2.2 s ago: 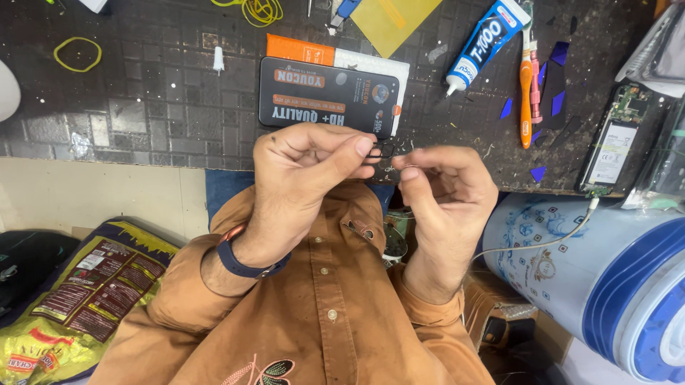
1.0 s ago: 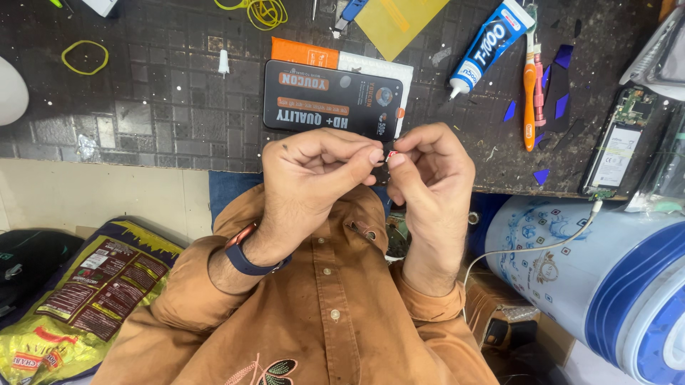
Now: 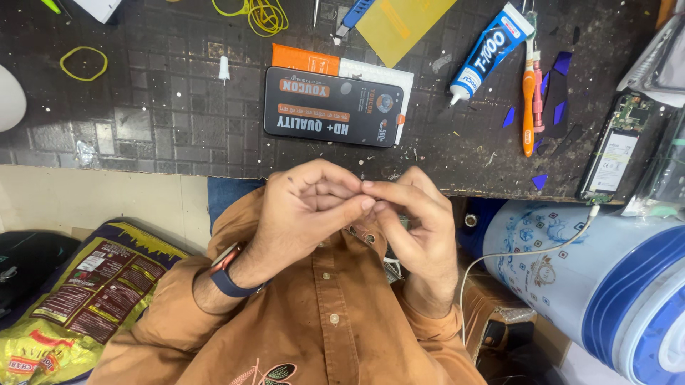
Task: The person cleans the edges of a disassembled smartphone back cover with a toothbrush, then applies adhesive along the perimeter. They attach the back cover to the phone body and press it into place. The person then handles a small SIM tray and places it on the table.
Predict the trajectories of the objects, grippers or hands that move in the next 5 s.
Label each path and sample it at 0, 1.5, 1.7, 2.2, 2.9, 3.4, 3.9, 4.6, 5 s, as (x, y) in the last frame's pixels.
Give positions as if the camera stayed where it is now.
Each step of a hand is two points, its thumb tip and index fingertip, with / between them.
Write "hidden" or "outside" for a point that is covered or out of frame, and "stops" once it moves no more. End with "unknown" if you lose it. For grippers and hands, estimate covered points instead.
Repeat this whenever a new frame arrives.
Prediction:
black phone with printed screen protector: (334, 107) (349, 109) (354, 111) (354, 118) (353, 114) (356, 99) (357, 86) (349, 107) (351, 106)
small SIM tray: hidden (429, 97) (434, 95) (404, 99) hidden hidden hidden hidden hidden
left hand: (361, 200)/(359, 186) (339, 151)/(352, 71) (342, 140)/(346, 84) (343, 135)/(350, 94) (343, 130)/(348, 85) (351, 128)/(360, 67) (352, 123)/(363, 47) (349, 145)/(359, 65) (352, 143)/(359, 64)
right hand: (378, 204)/(370, 183) (421, 100)/(445, 74) (428, 98)/(453, 77) (401, 108)/(420, 82) (396, 117)/(399, 104) (407, 99)/(410, 80) (402, 71)/(404, 45) (417, 106)/(424, 88) (406, 90)/(412, 94)

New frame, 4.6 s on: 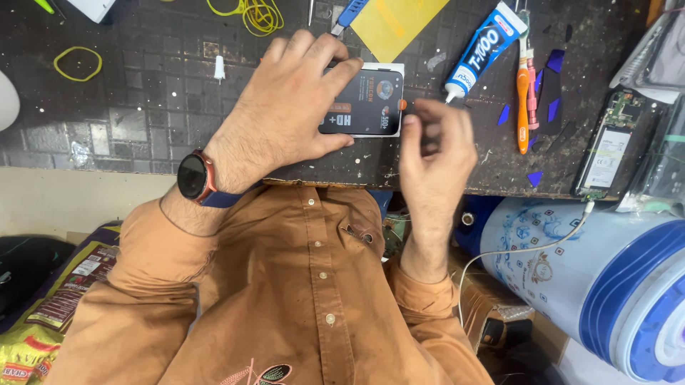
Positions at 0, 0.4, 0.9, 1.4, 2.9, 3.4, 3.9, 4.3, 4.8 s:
black phone with printed screen protector: (345, 103) (345, 101) (346, 102) (342, 100) (329, 96) stops
left hand: (345, 142)/(354, 63) (348, 140)/(354, 62) (351, 140)/(362, 62) (351, 137)/(358, 59) (412, 158)/(414, 130) (404, 163)/(412, 146) (397, 169)/(396, 158) (395, 170)/(400, 155) (393, 167)/(397, 152)
right hand: (411, 102)/(418, 85) (400, 87)/(406, 91) (402, 81)/(389, 54) (387, 65)/(376, 40) (448, 149)/(459, 147) (419, 160)/(444, 147) (409, 164)/(429, 148) stops

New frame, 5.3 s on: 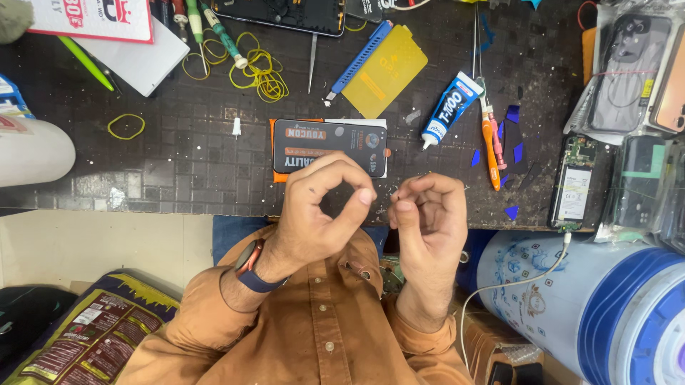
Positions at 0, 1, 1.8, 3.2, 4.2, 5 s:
left hand: (369, 191)/(365, 191) (439, 239)/(444, 225) (429, 242)/(427, 234) (419, 248)/(417, 230) (420, 248)/(429, 236) (410, 235)/(414, 220)
right hand: (401, 198)/(416, 186) (447, 233)/(472, 227) (432, 245)/(461, 238) (428, 244)/(447, 237) (436, 250)/(449, 242) (437, 177)/(444, 174)

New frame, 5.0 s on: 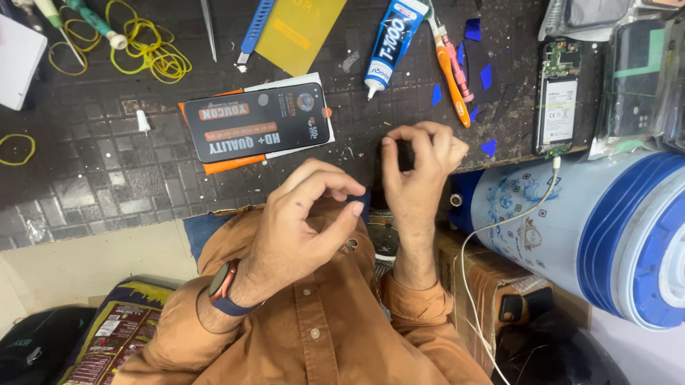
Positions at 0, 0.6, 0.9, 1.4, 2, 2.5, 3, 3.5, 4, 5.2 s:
opened phone with exposed battery: (559, 96) (559, 96) (559, 96) (555, 99) (556, 102) (558, 129) (501, 162) (493, 166) (514, 174) (505, 170)
white charging cable: (488, 227) (488, 227) (488, 227) (488, 227) (485, 225) (538, 228) (481, 267) (478, 273) (482, 274) (474, 268)
left hand: (356, 208)/(355, 190) (355, 204)/(356, 190) (359, 205)/(360, 193) (359, 202)/(360, 192) (373, 200)/(377, 191) (465, 171)/(472, 164) (455, 119)/(519, 145) (451, 119)/(483, 134) (491, 144)/(501, 140) (491, 144)/(497, 143)
right hand: (385, 131)/(391, 126) (440, 135)/(452, 123) (532, 116)/(580, 102) (527, 116)/(572, 111) (527, 121)/(577, 104) (517, 146)/(560, 114) (457, 194)/(504, 143) (495, 191)/(508, 179) (517, 189)/(518, 183) (512, 187)/(513, 187)

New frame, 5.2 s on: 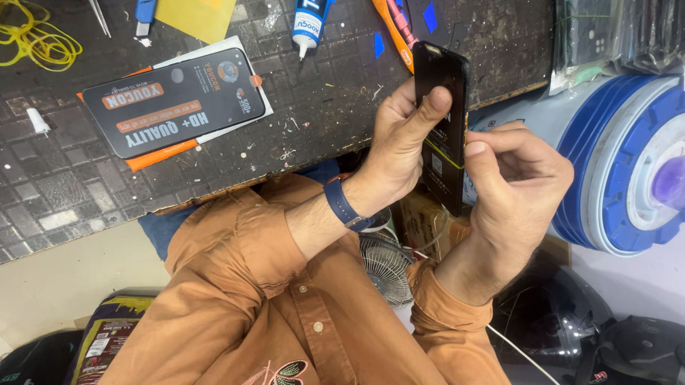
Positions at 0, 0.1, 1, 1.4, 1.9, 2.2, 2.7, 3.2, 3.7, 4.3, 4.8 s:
opened phone with exposed battery: (443, 129) (445, 131) (447, 128) (453, 128) (460, 138) (463, 139) (462, 139) (502, 130) (533, 74) (537, 41) (533, 30)
white charging cable: (424, 248) (427, 247) (420, 250) (437, 256) (437, 284) (503, 339) (501, 346) outside (411, 295) (418, 257) (417, 249)
left hand: (441, 97)/(452, 95) (441, 98)/(453, 93) (445, 91)/(456, 92) (444, 86)/(459, 83) (437, 91)/(452, 94) (437, 91)/(452, 97) (433, 96)/(466, 84) (407, 117)/(416, 74) (389, 149)/(395, 131) (373, 149)/(380, 138) (370, 158)/(378, 143)
right hand: (472, 143)/(474, 142) (473, 143)/(475, 142) (486, 132)/(485, 127) (483, 149)/(482, 137) (443, 173)/(479, 147) (442, 165)/(472, 146) (442, 160)/(465, 150) (479, 143)/(501, 137) (511, 99)/(534, 87) (521, 66)/(547, 45) (520, 51)/(549, 33)

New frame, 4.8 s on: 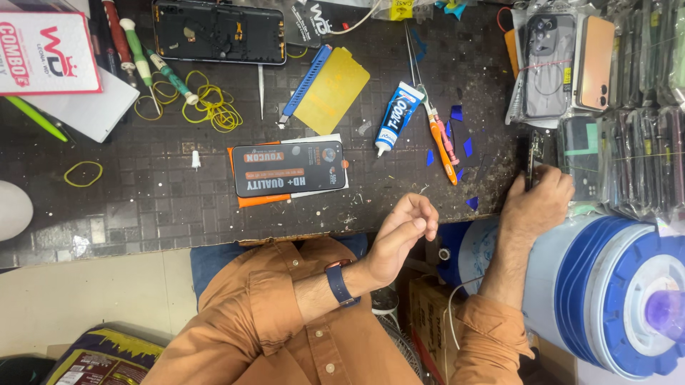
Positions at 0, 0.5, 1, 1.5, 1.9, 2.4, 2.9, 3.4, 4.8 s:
black phone with printed screen protector: (288, 169) (288, 169) (288, 169) (288, 169) (288, 169) (288, 169) (288, 169) (288, 169) (312, 165)
opened phone with exposed battery: (532, 166) (535, 159) (535, 156) (535, 159) (532, 157) (529, 158) (515, 163) stops
white charging cable: (451, 299) (449, 294) (451, 294) (450, 295) (469, 256) stops
left hand: (422, 223)/(427, 215) (423, 227)/(427, 220) (423, 231)/(426, 222) (423, 236)/(426, 224) (420, 237)/(423, 222) (413, 242)/(416, 228) (357, 261)/(356, 252) (327, 196)/(316, 148) (313, 193)/(317, 137)
right hand: (520, 178)/(540, 171) (511, 171)/(533, 169) (511, 169)/(535, 161) (509, 167)/(532, 161) (506, 165)/(529, 161) (508, 165)/(531, 161) (420, 185)/(430, 176) (372, 173)/(378, 165) (347, 148)/(359, 148)

